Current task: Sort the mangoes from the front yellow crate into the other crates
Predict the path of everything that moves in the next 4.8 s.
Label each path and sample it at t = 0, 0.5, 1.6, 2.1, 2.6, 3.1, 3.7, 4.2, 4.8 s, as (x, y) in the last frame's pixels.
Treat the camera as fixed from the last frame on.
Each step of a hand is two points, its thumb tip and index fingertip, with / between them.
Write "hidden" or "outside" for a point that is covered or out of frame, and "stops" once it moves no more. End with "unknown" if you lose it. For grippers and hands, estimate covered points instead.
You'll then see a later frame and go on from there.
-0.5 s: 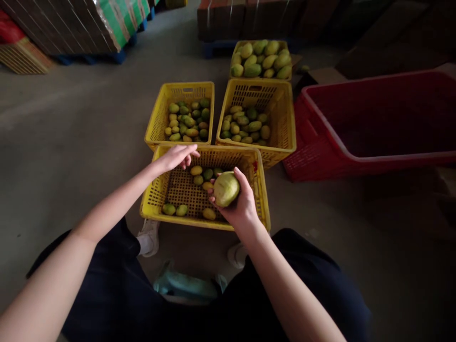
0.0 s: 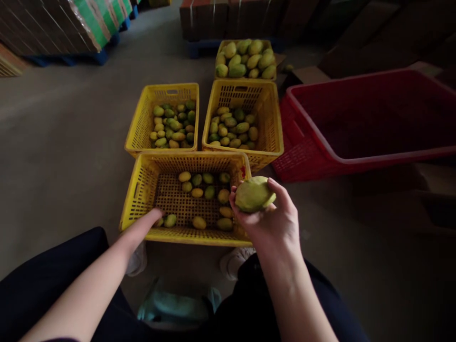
large green mango: (254, 195) (247, 190) (180, 207) (172, 230) (168, 217) (163, 222) (169, 215) (182, 211) (184, 211)
light green mango: (159, 221) hidden (150, 204) (125, 230) (150, 202) (138, 221) (140, 196) stops
right hand: (266, 179)/(260, 179) (264, 172)/(244, 177) (158, 224)/(174, 197) (145, 247)/(172, 203) (169, 208)/(172, 194) (152, 219)/(168, 200) (161, 205)/(172, 195) (182, 191)/(179, 196) (187, 194)/(181, 198)

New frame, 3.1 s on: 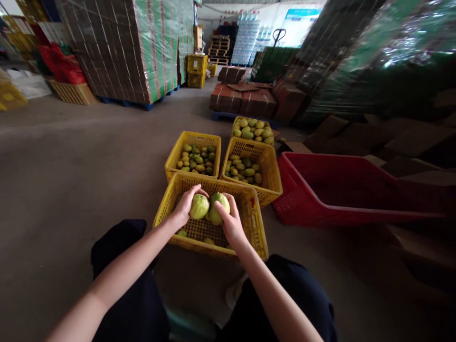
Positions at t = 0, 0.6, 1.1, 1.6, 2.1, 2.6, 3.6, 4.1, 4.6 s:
light green mango: (199, 206) (194, 195) (193, 195) (190, 195) (192, 198) (192, 195) (197, 199) (199, 201) (195, 197)
left hand: (201, 184)/(206, 195) (187, 181)/(194, 186) (186, 188)/(194, 185) (183, 187)/(191, 185) (184, 188)/(192, 188) (187, 184)/(193, 185) unknown
right hand: (216, 202)/(220, 197) (218, 198)/(220, 196) (223, 197)/(219, 201) (223, 201)/(219, 203) (224, 197)/(219, 198) (207, 210)/(213, 195) (206, 214)/(217, 197) (224, 197)/(219, 200) (224, 198)/(216, 199)

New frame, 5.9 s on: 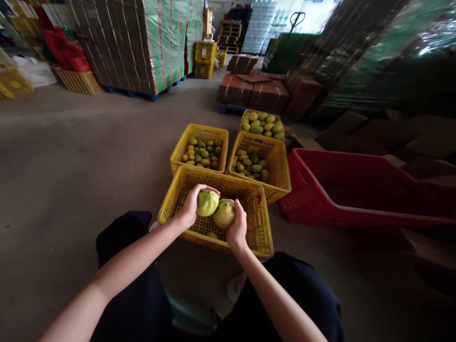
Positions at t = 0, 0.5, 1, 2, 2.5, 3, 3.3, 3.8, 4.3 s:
large green mango: (224, 214) (219, 201) (213, 200) (216, 195) (219, 196) (222, 198) (221, 199) (221, 199) (240, 188)
light green mango: (207, 202) (199, 190) (195, 189) (195, 182) (196, 184) (195, 188) (199, 192) (198, 189) (204, 176)
left hand: (205, 186)/(216, 192) (192, 181)/(198, 179) (189, 179)/(198, 174) (187, 173)/(195, 171) (189, 173)/(197, 173) (190, 179)/(197, 176) (195, 178)/(200, 179) (195, 178)/(204, 176) (198, 164)/(206, 154)
right hand: (236, 200)/(220, 205) (221, 196)/(221, 193) (209, 195)/(210, 193) (216, 193)/(220, 188) (221, 189)/(222, 189) (233, 186)/(224, 188) (233, 185)/(223, 187) (234, 183)/(221, 186) (249, 177)/(243, 170)

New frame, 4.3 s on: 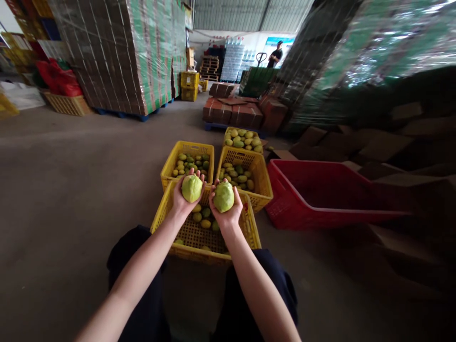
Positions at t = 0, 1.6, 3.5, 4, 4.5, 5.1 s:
large green mango: (224, 197) (217, 208) (208, 274) (238, 197) hidden hidden
light green mango: (192, 188) (194, 201) hidden hidden hidden hidden
left hand: (186, 177)/(192, 168) (192, 189)/(195, 186) (187, 205)/(193, 203) (180, 202)/(183, 199) (182, 208)/(185, 204) (183, 210)/(185, 205)
right hand: (230, 186)/(225, 180) (222, 195)/(219, 194) (207, 254)/(204, 256) (246, 197)/(238, 197) unknown

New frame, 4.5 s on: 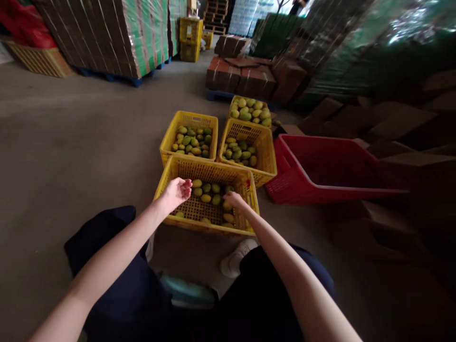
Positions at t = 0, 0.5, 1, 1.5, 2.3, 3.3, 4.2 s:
yellow mango: (206, 199) (206, 204) (206, 209) (192, 179) (176, 179) (197, 173) (201, 177)
darker green mango: (217, 199) (217, 199) (217, 199) (217, 199) (217, 199) (214, 179) (225, 189)
left hand: (186, 185)/(190, 180) (187, 186)/(189, 182) (185, 183)/(187, 178) (180, 178)/(190, 177) (171, 173)/(178, 170) (192, 168)/(204, 173) (197, 166)/(206, 172)

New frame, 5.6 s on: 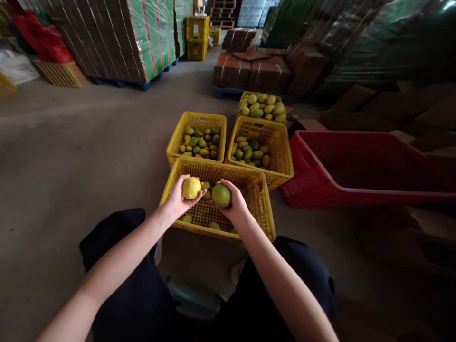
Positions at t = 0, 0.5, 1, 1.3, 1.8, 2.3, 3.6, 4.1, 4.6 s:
yellow mango: (191, 188) (193, 190) (195, 191) (198, 189) (198, 180) (203, 183) (195, 195) (192, 200) hidden
darker green mango: (221, 195) (223, 198) (221, 196) (222, 195) (227, 185) (223, 198) (217, 195) (216, 204) (218, 201)
left hand: (191, 177)/(196, 178) (192, 179)/(197, 181) (193, 179)/(198, 182) (195, 177)/(202, 181) (196, 163)/(204, 166) (205, 174)/(215, 176) (195, 183)/(199, 184) (191, 194)/(196, 191) unknown
right hand: (220, 181)/(219, 182) (223, 185)/(223, 188) (222, 184)/(220, 188) (223, 183)/(219, 186) (223, 180)/(232, 170) (209, 198)/(218, 185) (214, 182)/(217, 186) (214, 190)/(214, 194) (217, 186)/(215, 190)

